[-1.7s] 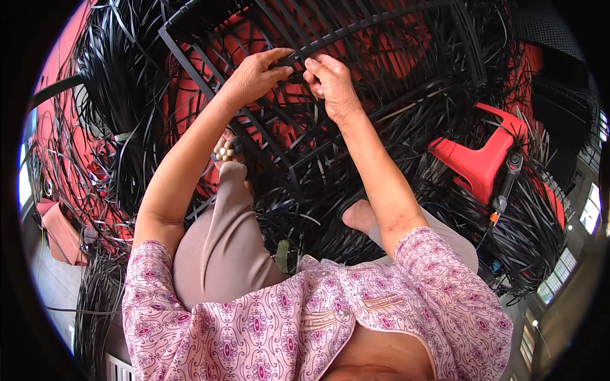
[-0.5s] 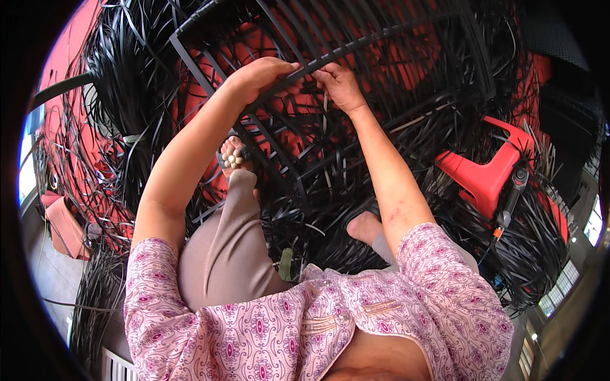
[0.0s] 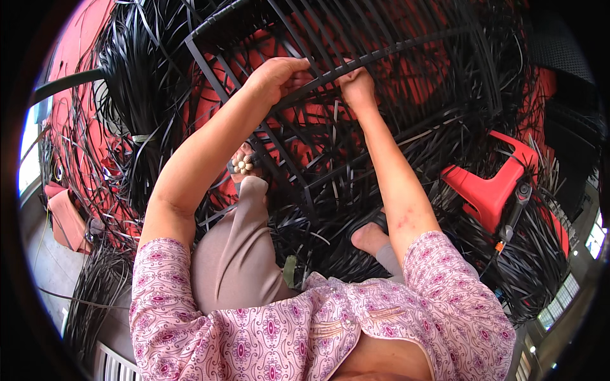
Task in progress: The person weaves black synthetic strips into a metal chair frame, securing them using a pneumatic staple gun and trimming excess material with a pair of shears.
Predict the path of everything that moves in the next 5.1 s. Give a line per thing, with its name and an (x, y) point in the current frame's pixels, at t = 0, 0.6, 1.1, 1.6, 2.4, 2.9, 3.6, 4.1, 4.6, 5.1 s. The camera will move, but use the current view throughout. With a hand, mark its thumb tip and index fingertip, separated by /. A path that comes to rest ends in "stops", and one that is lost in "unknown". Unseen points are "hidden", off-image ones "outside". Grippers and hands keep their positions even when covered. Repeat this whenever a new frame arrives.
black metal chair frame: (351, 84) (346, 86) (345, 89) (341, 91) stops
black synthetic weaving strip: (324, 72) (327, 104) (359, 167) (312, 70) (291, 77) (310, 91) (294, 63) (349, 164) (310, 92) (307, 96)
left hand: (309, 60)/(308, 67) (335, 142)/(348, 134) (297, 70)/(295, 74) (310, 74)/(313, 78) (301, 99)/(315, 81) (302, 77)/(308, 86) (306, 89)/(306, 83) (301, 93)/(310, 81) (304, 88)/(308, 83) (299, 82)/(306, 89)
right hand: (333, 72)/(337, 65) (320, 86)/(318, 89) (319, 93)/(316, 95) (310, 70)/(307, 66) (318, 89)/(314, 103) (315, 91)/(312, 92) (326, 89)/(317, 106) (315, 101)/(309, 107) (315, 99)/(310, 102) (313, 98)/(309, 99)

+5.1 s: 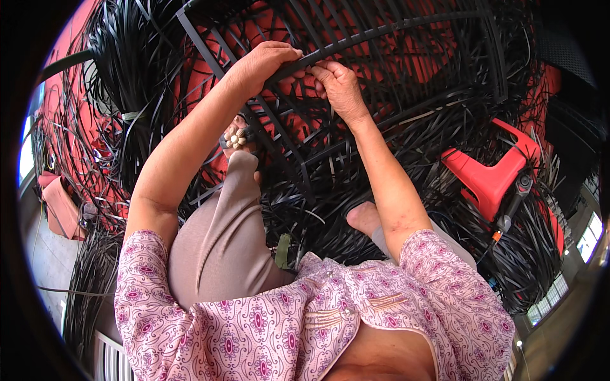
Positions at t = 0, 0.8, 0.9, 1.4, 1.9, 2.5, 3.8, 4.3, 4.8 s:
left hand: (299, 51)/(306, 59) (300, 51)/(304, 58) (300, 51)/(304, 59) (314, 67)/(293, 66) (301, 47)/(302, 67) (300, 53)/(305, 61) (297, 43)/(298, 54) (308, 62)/(296, 63) (308, 69)/(289, 66)
right hand: (313, 69)/(308, 71) (313, 70)/(307, 69) (314, 71)/(308, 72) (315, 74)/(310, 78) (309, 66)/(307, 69) (308, 50)/(306, 46) (308, 63)/(306, 67) (312, 71)/(308, 74) (310, 76)/(316, 61)

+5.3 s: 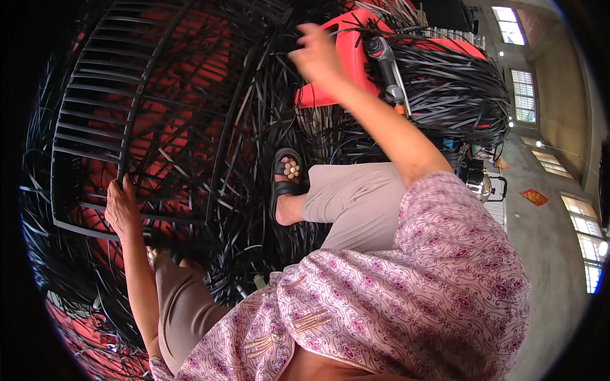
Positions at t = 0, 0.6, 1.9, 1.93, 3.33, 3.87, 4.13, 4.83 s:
black metal chair frame: (152, 119) (152, 141) (155, 132) (155, 132) (146, 141) (151, 153) (153, 140) (153, 133)
gray and red pneumatic staple gun: (388, 67) (401, 50) (130, 202) (130, 201) (390, 44) (186, 100) (133, 196) (124, 219)
right hand: (291, 56)/(302, 32) (394, 61)/(409, 51) (166, 198)/(170, 191) (166, 198)/(171, 191) (384, 56)/(388, 44) (250, 91)/(258, 81) (184, 185)/(189, 179) (173, 200)/(177, 189)

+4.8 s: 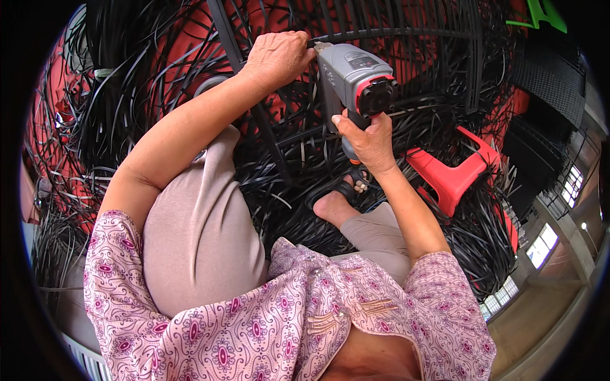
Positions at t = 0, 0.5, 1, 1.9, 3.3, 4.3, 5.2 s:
black metal chair frame: (348, 52) (351, 54) (351, 57) (394, 64) (366, 63) stops
black synthetic weaving strip: (312, 43) (312, 44) (309, 44) hidden hidden (322, 44) (319, 27)
gray and red pneumatic staple gun: (353, 90) (357, 85) (379, 88) (468, 195) (473, 196) stops
purple-handled shears: hidden hidden hidden hidden (464, 347) (413, 109) (341, 48)
left hand: (312, 50)/(294, 48) (308, 50)/(293, 48) (305, 53)/(294, 45) (289, 22)/(286, 26) (211, 320)/(218, 297) (327, 25)/(300, 18) outside
right hand: (337, 118)/(345, 115) (339, 116)/(348, 106) (367, 113)/(375, 108) (463, 190)/(473, 197) (453, 341)/(463, 334) (389, 130)/(413, 94) (351, 59)/(362, 40)

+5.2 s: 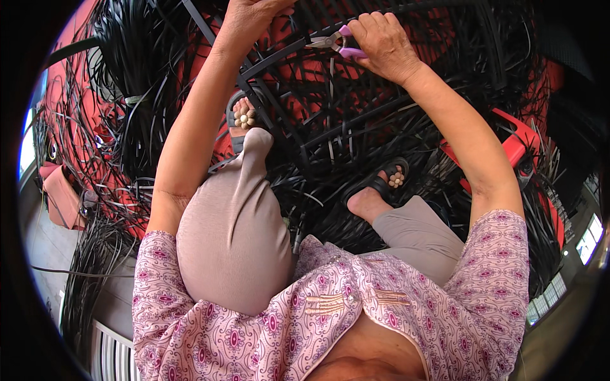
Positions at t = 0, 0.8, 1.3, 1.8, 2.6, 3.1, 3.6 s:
black metal chair frame: (343, 50) (343, 50) (343, 50) (381, 46) (350, 59) (468, 222) (448, 373)
purple-handled shears: (338, 42) (432, 61) (525, 228) (521, 238) (450, 299) stops
left hand: outside/(290, 2) outside (293, 25)/(296, 22) (259, 67)/(259, 60) (277, 157)/(277, 136) (464, 166)/(496, 117) unknown
right hand: (351, 51)/(353, 30) (418, 77)/(443, 45) (524, 212)/(525, 220) (520, 227)/(517, 231) (458, 292)/(453, 293) (464, 310)/(456, 317) (484, 264)/(484, 247)

